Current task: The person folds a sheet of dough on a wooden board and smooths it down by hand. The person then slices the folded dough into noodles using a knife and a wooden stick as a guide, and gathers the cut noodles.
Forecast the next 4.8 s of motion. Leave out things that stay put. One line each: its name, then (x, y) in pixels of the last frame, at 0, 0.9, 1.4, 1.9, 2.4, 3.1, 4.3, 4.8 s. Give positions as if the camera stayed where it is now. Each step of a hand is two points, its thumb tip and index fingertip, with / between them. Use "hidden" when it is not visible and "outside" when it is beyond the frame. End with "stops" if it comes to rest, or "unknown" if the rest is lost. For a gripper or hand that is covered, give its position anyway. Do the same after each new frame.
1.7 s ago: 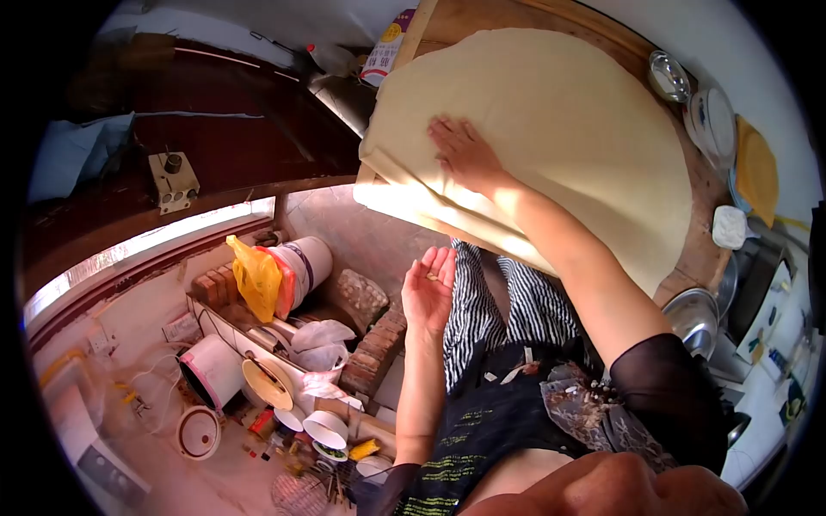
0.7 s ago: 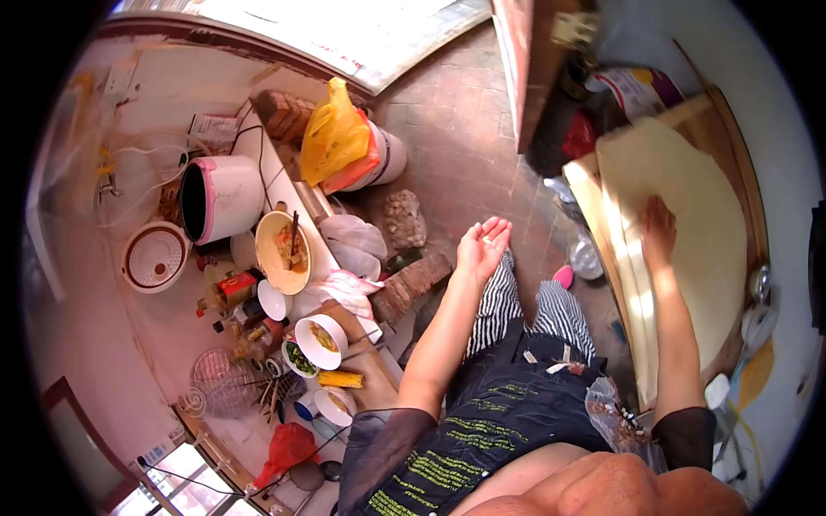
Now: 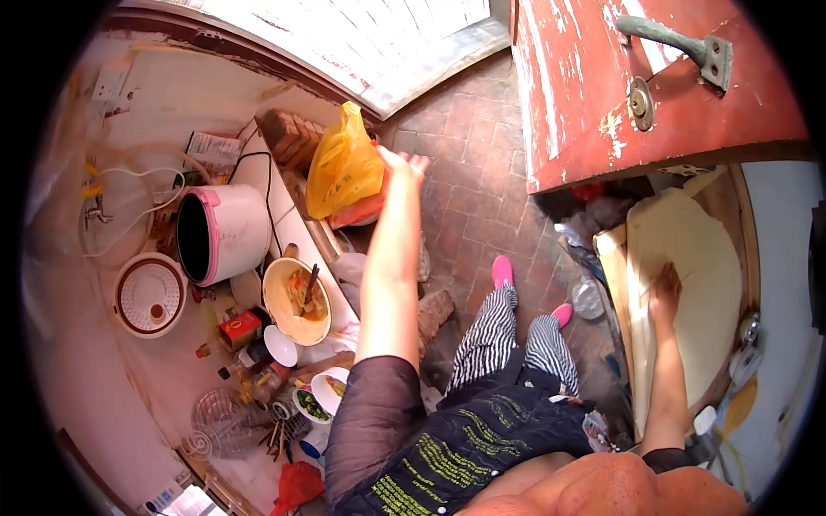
left hand: (373, 144)/(392, 155) (595, 272)/(600, 275) (604, 284)/(610, 287) (580, 298)/(585, 297) (443, 379)/(440, 361) (412, 406)/(417, 393) (428, 387)/(433, 376) (493, 412)/(493, 400)
right hand: (655, 281)/(667, 263) (677, 259)/(683, 245) (668, 249)/(676, 233) (665, 279)/(675, 261) (460, 345)/(449, 333) (219, 351)/(217, 350) (232, 327)/(232, 325) (198, 348)/(200, 347)

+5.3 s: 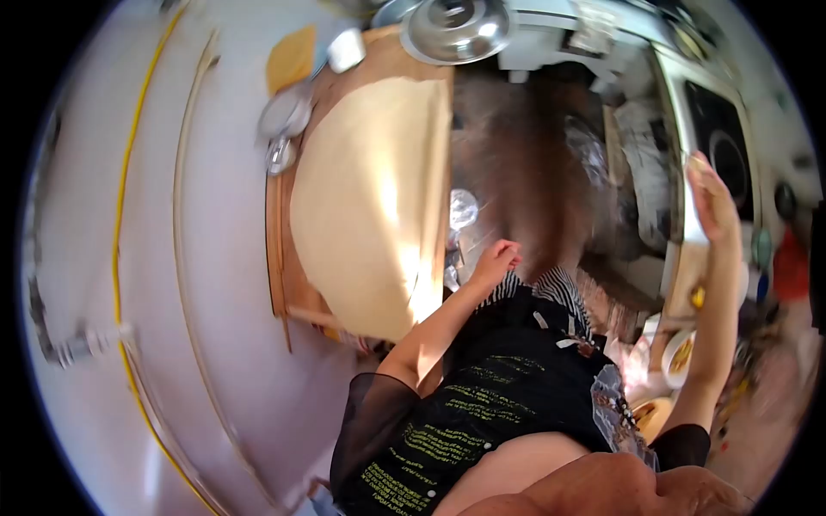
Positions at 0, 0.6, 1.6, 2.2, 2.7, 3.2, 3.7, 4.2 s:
large round dough sheet: (372, 200) (372, 200) (403, 280) (406, 277) (405, 245) (403, 229) (418, 240) (418, 240)
left hand: (513, 246)/(518, 248) (459, 307)/(464, 301) (412, 378)/(409, 377) (415, 375)/(407, 378) (459, 283)/(444, 280) (452, 272)/(434, 265) (453, 259)/(439, 256) (454, 222)/(461, 215)
right hand: (702, 172)/(693, 153) (385, 245)/(375, 245) (389, 366)/(388, 367) (407, 323)/(410, 320) (424, 278)/(422, 287) (437, 153)/(437, 160) (424, 113)/(425, 123) (334, 211)/(327, 216)

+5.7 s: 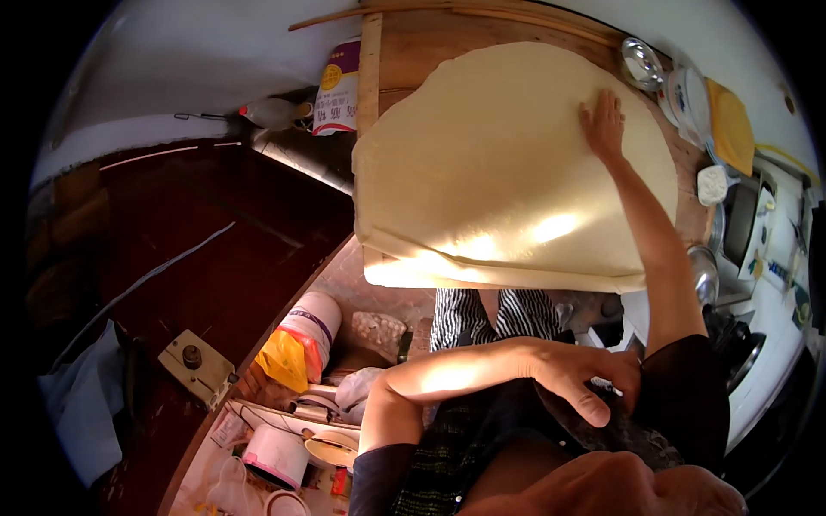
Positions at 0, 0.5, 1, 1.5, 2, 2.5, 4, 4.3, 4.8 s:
left hand: (574, 448)/(611, 422) (543, 371)/(573, 344) (619, 262)/(622, 257) (611, 289)/(613, 272) (491, 226)/(468, 194) (429, 230)/(408, 209) (620, 336)/(615, 319) (520, 390)/(517, 383) (450, 435)/(454, 430)
right hand: (581, 106)/(605, 90) (398, 166)/(395, 121) (630, 98)/(649, 87) (634, 125)/(658, 117) (564, 172)/(591, 144) (401, 176)/(388, 143) (623, 278)/(589, 278) (610, 306)/(596, 284) (529, 328)/(529, 328)

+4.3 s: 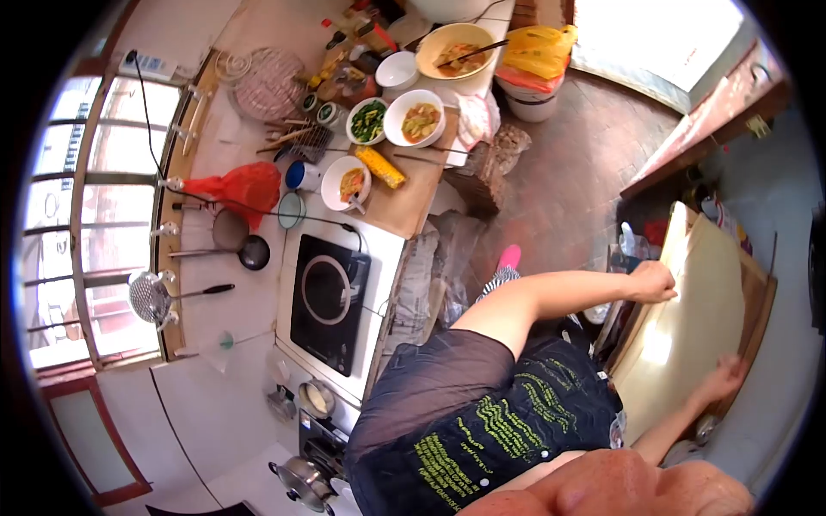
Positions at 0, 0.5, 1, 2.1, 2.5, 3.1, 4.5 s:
left hand: (668, 297)/(664, 293) (646, 210)/(638, 214) (671, 360)/(670, 357) (437, 514)/(444, 480) (478, 476)/(490, 451) (562, 402)/(572, 370) (487, 119)/(474, 121)
right hand: (738, 368)/(734, 360) (696, 311)/(695, 312) (626, 452)/(621, 455) (431, 415)/(428, 416) (435, 332)/(429, 330) (480, 239)/(477, 233) (494, 59)/(498, 53)

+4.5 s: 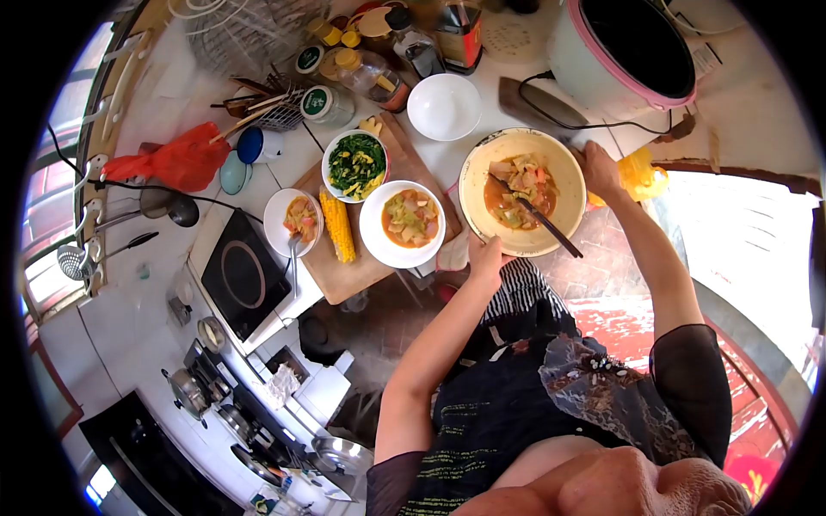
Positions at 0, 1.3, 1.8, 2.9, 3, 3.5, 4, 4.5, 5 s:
large round dough sheet: (541, 406) (541, 406) (541, 406) (518, 409) (517, 409) (526, 415) (534, 426) stops
steel cleaver knife: (542, 106) (433, 382) (442, 504) (589, 448) (591, 447) (590, 445) (526, 463) (478, 466) (458, 460)
left hand: (501, 236)/(489, 217) (416, 453)/(431, 448) (514, 474)/(518, 468) (611, 410)/(611, 405) (612, 408)/(612, 402) (594, 420)/(600, 421) (521, 448)/(525, 452) (513, 446)/(517, 448) (513, 450)/(516, 451)
right hand: (576, 158)/(586, 153) (477, 389)/(474, 385) (445, 499)/(439, 501) (563, 462)/(577, 459) (566, 461)/(580, 458) (563, 458)/(579, 455) (499, 477)/(517, 476) (451, 481)/(468, 482) (431, 475)/(446, 478)

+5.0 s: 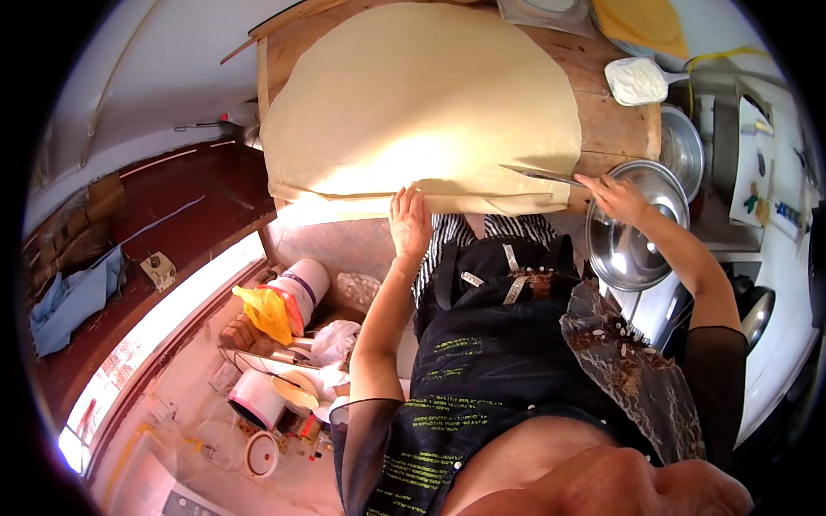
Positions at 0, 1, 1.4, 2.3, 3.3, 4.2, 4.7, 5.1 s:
large round dough sheet: (423, 114) (436, 108) (421, 113) (423, 82) (417, 79) (428, 86) (447, 80) (437, 73)
steel cleaver knife: (545, 175) (614, 125) (597, 112) stops
long wooden rolling pin: hidden hidden hidden hidden (403, 147) (592, 86) (614, 94) (614, 94)
left hand: (424, 204)/(422, 193) (370, 201)/(376, 185) (364, 201)/(366, 180) (367, 111)/(370, 94) (354, 150)/(341, 138) (299, 126)/(297, 130) (340, 118)/(343, 122) (320, 35)/(335, 31)
right hand: (600, 195)/(580, 175) (577, 175)/(587, 159) (490, 205)/(489, 188) (489, 120)/(488, 95) (495, 184)/(490, 167) (601, 142)/(613, 136) (571, 131)/(571, 144) (587, 59)/(574, 56)

